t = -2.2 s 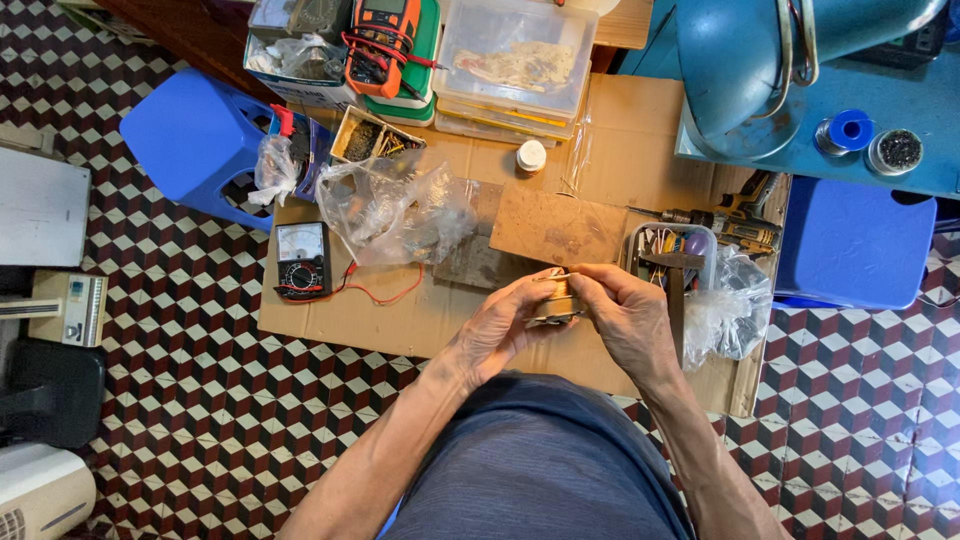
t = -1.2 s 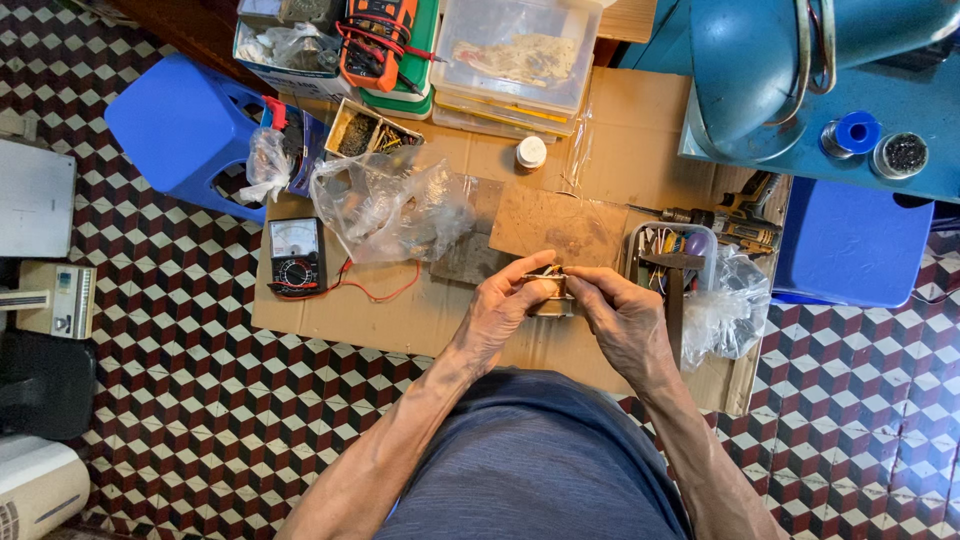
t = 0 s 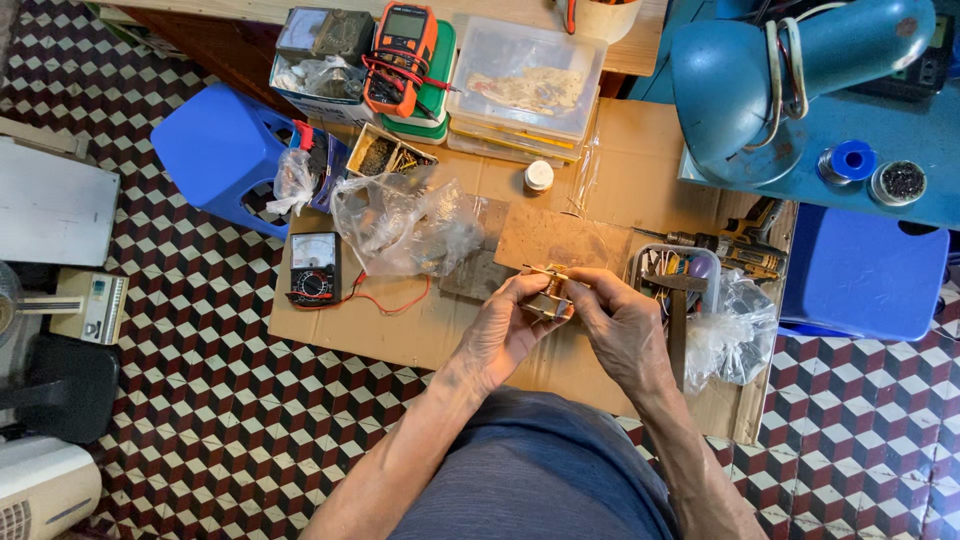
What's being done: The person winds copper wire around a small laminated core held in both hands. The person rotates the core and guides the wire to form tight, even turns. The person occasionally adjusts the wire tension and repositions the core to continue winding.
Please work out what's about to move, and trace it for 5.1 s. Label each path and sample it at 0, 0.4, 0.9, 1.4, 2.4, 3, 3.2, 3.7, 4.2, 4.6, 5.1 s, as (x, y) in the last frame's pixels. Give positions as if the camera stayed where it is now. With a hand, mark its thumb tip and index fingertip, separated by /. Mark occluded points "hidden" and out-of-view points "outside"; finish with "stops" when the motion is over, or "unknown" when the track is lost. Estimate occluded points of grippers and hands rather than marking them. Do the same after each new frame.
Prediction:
small bobbin core wound with copper wire: (547, 295) (542, 279) (500, 264) (498, 259) (483, 294) (476, 280) (471, 275) (495, 227) (503, 217) (492, 236) (501, 204)
left hand: (539, 275)/(548, 273) (532, 271)/(542, 259) (490, 253)/(506, 241) (480, 239)/(507, 241) (459, 300)/(507, 264) (454, 302)/(498, 252) (451, 297)/(494, 247) (476, 234)/(507, 191) (465, 216)/(506, 182) (474, 250)/(505, 205) (484, 217)/(502, 182)
right hand: (574, 289)/(570, 274) (563, 288)/(564, 272) (533, 307)/(538, 299) (518, 313)/(520, 310) (537, 255)/(542, 251) (523, 244)/(536, 247) (509, 252)/(523, 254) (495, 281)/(508, 280) (530, 226)/(528, 213) (543, 179)/(551, 180) (506, 256)/(517, 260)

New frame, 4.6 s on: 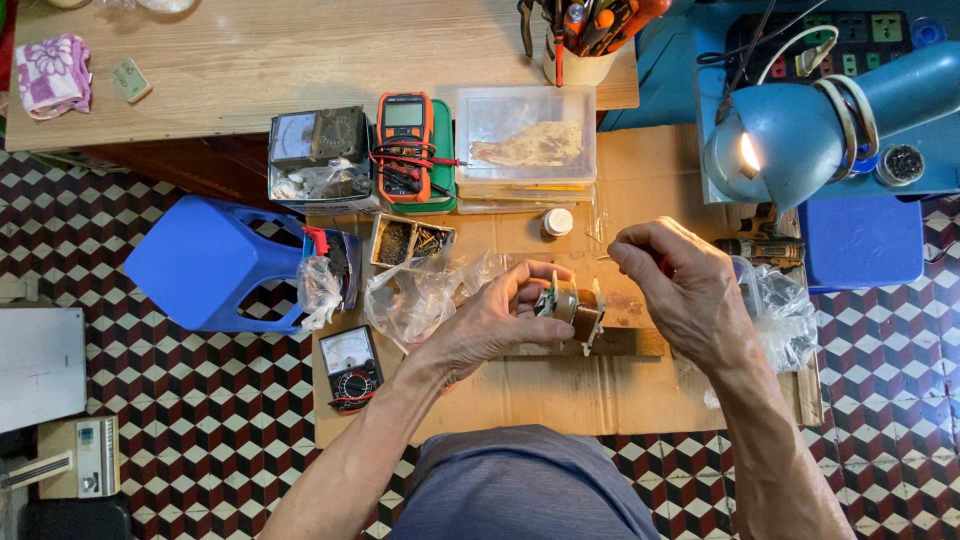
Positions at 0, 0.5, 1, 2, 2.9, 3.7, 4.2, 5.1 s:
small bobbin core wound with copper wire: (573, 314) (563, 275) (573, 292) (561, 297) (585, 326) (574, 316) (571, 308) (564, 289)
left hand: (568, 337)/(568, 276) (558, 296)/(551, 249) (560, 309)/(567, 266) (572, 330)/(558, 268) (580, 366)/(573, 298) (575, 350)/(564, 289) (563, 293)/(567, 293) (541, 258)/(563, 274)
right hand: (617, 251)/(619, 247) (595, 331)/(602, 330) (595, 293)/(588, 282) (610, 331)/(611, 322) (601, 272)/(596, 268) (619, 308)/(617, 298) (610, 279)/(608, 275) (576, 239)/(582, 241)

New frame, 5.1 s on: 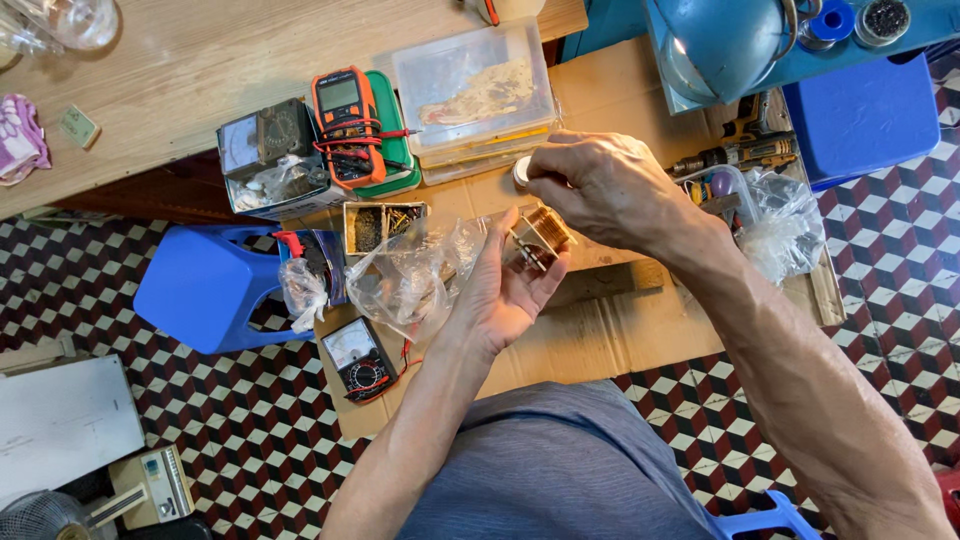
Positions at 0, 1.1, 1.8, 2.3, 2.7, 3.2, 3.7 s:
small bobbin core wound with copper wire: (540, 237) (506, 225) (500, 219) (499, 220) (562, 291) (579, 310) (566, 301)
left hand: (508, 210)/(538, 222) (470, 213)/(510, 211) (462, 210)/(501, 210) (460, 211)/(491, 209) (534, 280)/(562, 272) (571, 315)/(571, 277) (560, 309)/(557, 270)
right hand: (529, 182)/(538, 182) (603, 226)/(602, 231) (631, 254)/(631, 258) (628, 256)/(628, 260) (593, 209)/(591, 216) (595, 163)/(598, 167) (600, 162)/(604, 163)

